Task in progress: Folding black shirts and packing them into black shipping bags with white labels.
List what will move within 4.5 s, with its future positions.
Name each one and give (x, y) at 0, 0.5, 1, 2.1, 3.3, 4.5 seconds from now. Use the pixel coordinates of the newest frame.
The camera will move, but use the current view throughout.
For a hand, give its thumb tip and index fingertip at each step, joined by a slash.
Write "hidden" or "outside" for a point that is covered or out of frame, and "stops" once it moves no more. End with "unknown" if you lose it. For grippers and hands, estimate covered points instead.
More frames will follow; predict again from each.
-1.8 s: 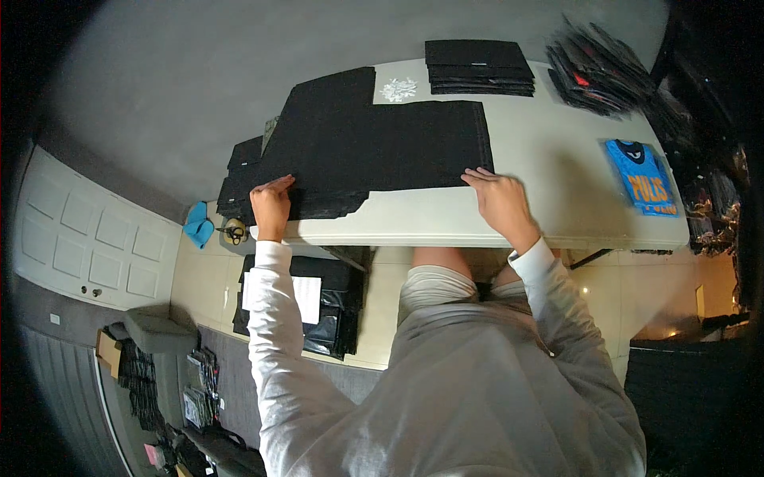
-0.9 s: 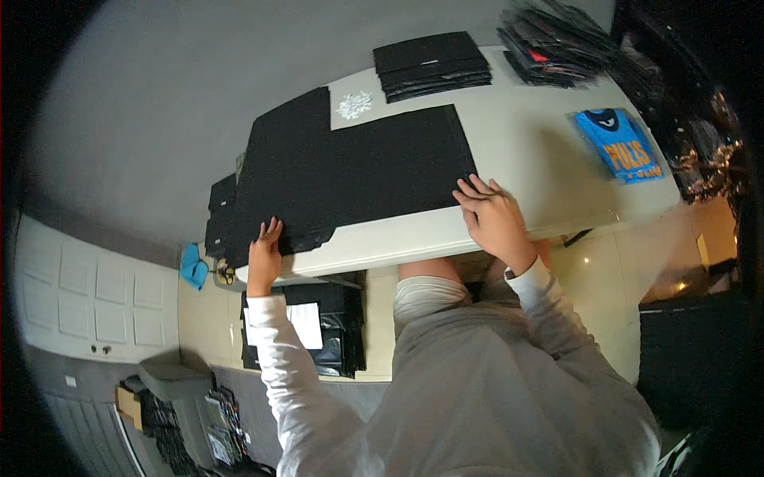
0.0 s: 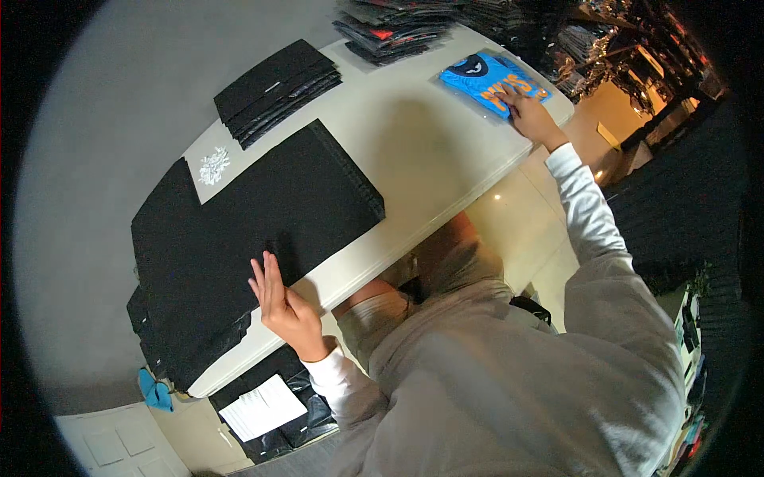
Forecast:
blue PULIS shirt in clear wrap: (487, 82) (443, 110) (433, 117) (425, 100) (435, 105) (388, 110)
left hand: (285, 291)/(273, 254) (296, 291)/(292, 262) (297, 286)/(296, 261) (378, 223)/(369, 200) (382, 212)/(373, 208) (321, 234)/(305, 217)
right hand: (506, 104)/(494, 91) (458, 98)/(458, 93) (446, 97)/(454, 88) (446, 71)/(438, 72) (475, 82)/(459, 73) (414, 85)/(400, 75)

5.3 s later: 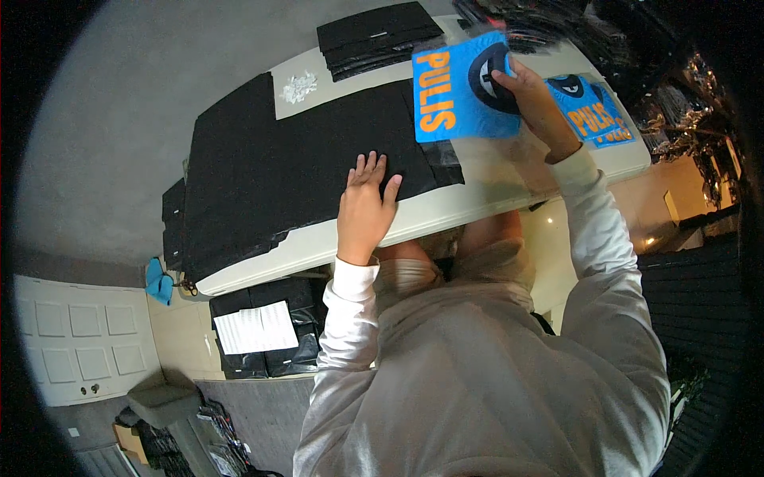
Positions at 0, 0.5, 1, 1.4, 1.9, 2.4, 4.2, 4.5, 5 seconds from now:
black plastic shipping bag: (358, 151) (357, 150) (353, 150) (349, 153) (348, 155) (345, 156) (345, 172) (347, 174) (348, 164)
blue PULIS shirt in clear wrap: (466, 91) (454, 119) (439, 126) (418, 129) (422, 128) (413, 128) hidden hidden hidden
left hand: (397, 178)/(380, 160) (394, 173)/(378, 156) (396, 176)/(377, 157) (395, 176)/(378, 155) (449, 218)/(450, 194) (456, 222)/(462, 188) (368, 97)/(361, 90) (367, 93)/(360, 93) (357, 74)/(347, 73)
right hand: (490, 73)/(480, 63) (474, 100)/(467, 102) (463, 105)/(460, 112) (430, 108)/(428, 106) (443, 108)/(439, 104) (428, 112)/(429, 117) (420, 189)/(446, 208) stops

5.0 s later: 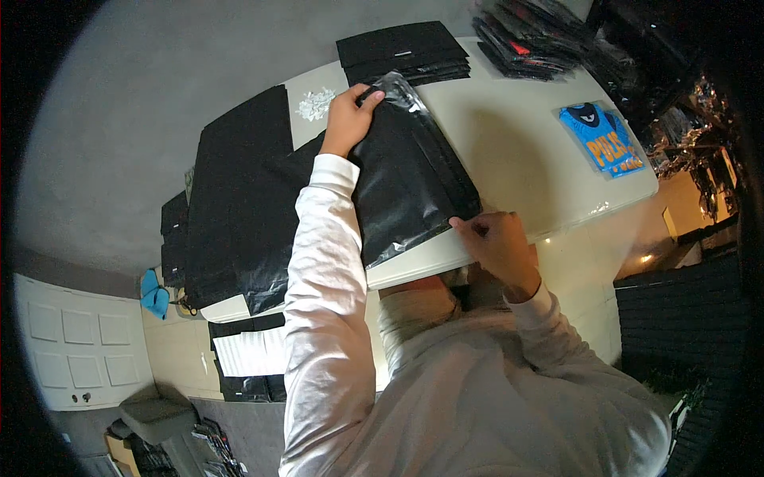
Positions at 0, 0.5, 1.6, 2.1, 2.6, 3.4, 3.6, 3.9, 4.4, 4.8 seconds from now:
black plastic shipping bag: (372, 191) (370, 176) (355, 25) (287, 66) (213, 109) (386, 186) (392, 186) (394, 193) (398, 185) (392, 186)
left hand: (381, 94)/(369, 92) (348, 74)/(348, 81) unknown
right hand: (455, 223)/(470, 237) (423, 207)/(424, 207) unknown

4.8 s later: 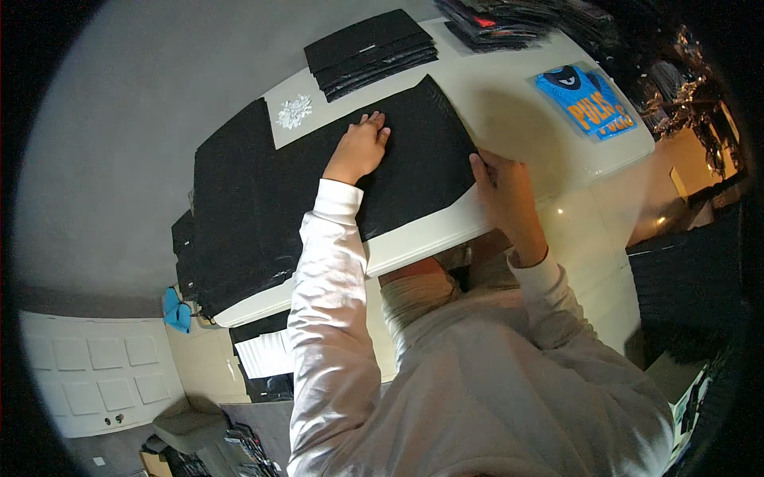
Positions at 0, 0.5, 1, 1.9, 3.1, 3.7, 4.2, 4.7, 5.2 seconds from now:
black plastic shipping bag: (372, 179) (352, 182) (356, 179) (357, 183) (374, 188) (376, 187) (377, 183) (383, 178) (383, 178)
left hand: (386, 129)/(380, 112) (343, 103)/(340, 100) (362, 109)/(352, 101) (368, 121)/(361, 105) (411, 123)/(394, 99) (415, 127)/(396, 97) (415, 126)/(393, 93) (405, 98)/(388, 71) (388, 80)/(372, 68)
right hand: (472, 159)/(475, 163) (419, 177)/(419, 165) (421, 187)/(419, 169) (442, 191)/(428, 166) (443, 202)/(431, 172) (386, 192)/(395, 155) (388, 202)/(403, 161) stops

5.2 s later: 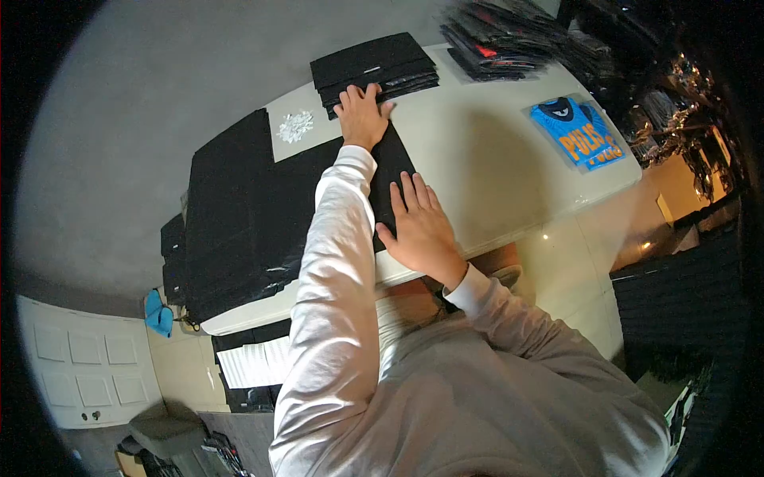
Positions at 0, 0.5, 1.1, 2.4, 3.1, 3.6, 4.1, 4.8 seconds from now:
black plastic shipping bag: (377, 197) (345, 196) (344, 197) (397, 187) (372, 191) (377, 191) (389, 208) (422, 215)
left hand: (390, 103)/(375, 90) (419, 236)/(417, 225) (425, 241)/(419, 228) (379, 152)/(373, 137) (336, 155)/(323, 146) (322, 149)/(318, 142) (319, 202)/(305, 211) (353, 229)/(336, 211)
right hand: (381, 223)/(398, 183) (407, 163)/(421, 159) (403, 154)/(412, 148) (447, 131)/(459, 127) (332, 197)/(339, 187) (378, 255)/(370, 227) (458, 245)/(450, 226) (483, 198)/(472, 184)

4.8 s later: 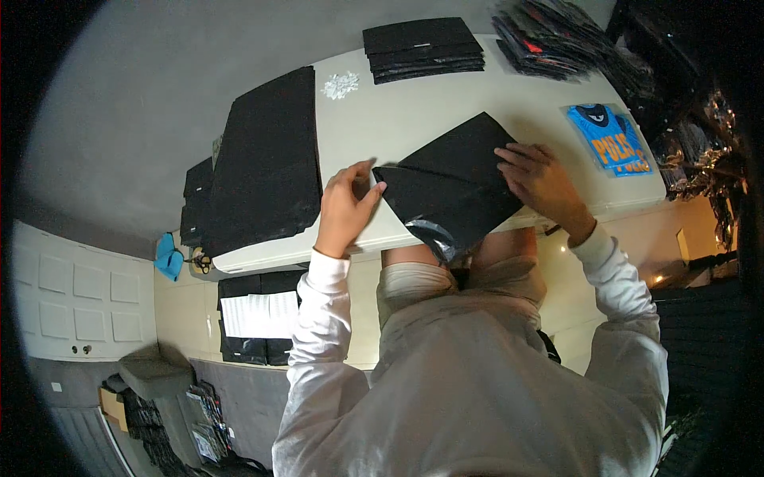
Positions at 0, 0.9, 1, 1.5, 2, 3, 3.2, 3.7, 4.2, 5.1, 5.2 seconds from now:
black plastic shipping bag: (451, 185) (454, 169) (444, 162) (428, 161) (431, 161) (430, 153) (428, 160) (429, 166) (433, 167) (431, 163) (428, 163)
left hand: (382, 186)/(369, 167) (379, 174)/(367, 167) (377, 177)/(365, 170) (378, 170)/(350, 164) (358, 161)/(345, 169) (354, 142)/(347, 131) (364, 168)/(364, 160) (394, 206)/(392, 196) (389, 187)/(384, 179) (425, 236)/(419, 217) (428, 237)/(421, 214)
right hand: (512, 179)/(503, 164) (420, 73)/(420, 68) (404, 73)/(405, 68) (386, 79)/(385, 73) (424, 75)/(421, 68) (462, 78)/(464, 74) (476, 99)/(475, 95) (502, 135)/(488, 118) (482, 123)/(462, 99) (468, 115)/(455, 107) (467, 130)/(453, 119)

